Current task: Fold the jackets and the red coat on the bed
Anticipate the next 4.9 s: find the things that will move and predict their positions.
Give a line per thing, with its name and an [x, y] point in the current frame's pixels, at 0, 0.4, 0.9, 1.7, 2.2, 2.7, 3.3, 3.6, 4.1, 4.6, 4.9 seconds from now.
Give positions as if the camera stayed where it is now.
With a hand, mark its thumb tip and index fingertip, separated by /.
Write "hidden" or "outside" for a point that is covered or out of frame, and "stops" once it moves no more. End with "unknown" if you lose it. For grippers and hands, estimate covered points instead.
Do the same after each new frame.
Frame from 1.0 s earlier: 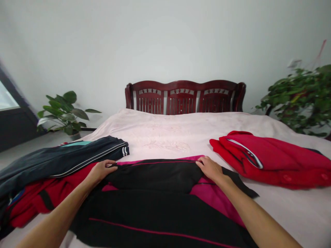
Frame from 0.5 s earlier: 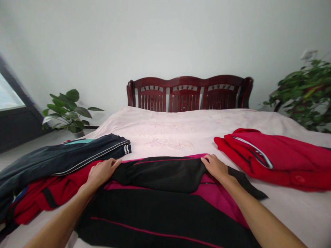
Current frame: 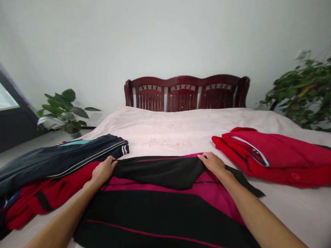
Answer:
left hand: [116, 159]/[115, 162] [136, 161]/[138, 156] [138, 166]/[139, 158] [139, 166]/[140, 159] [139, 165]/[141, 159] [137, 162]/[140, 157] [139, 166]/[139, 157] [139, 166]/[138, 157] [128, 167]/[129, 158] [133, 187]/[136, 172] [132, 190]/[135, 174]
right hand: [199, 154]/[202, 158] [179, 158]/[180, 150] [197, 161]/[195, 154] [188, 175]/[184, 173] [187, 182]/[186, 164] [184, 182]/[179, 178] [189, 177]/[187, 182] [188, 165]/[188, 155] [197, 162]/[195, 154] [185, 203]/[183, 182] [220, 189]/[214, 182]

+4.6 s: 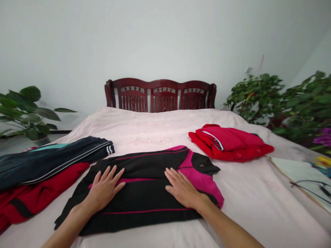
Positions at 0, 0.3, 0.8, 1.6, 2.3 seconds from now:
right hand: [167, 185]/[166, 170] [193, 171]/[189, 167] [205, 163]/[206, 166] [209, 155]/[212, 163] [196, 157]/[196, 149]

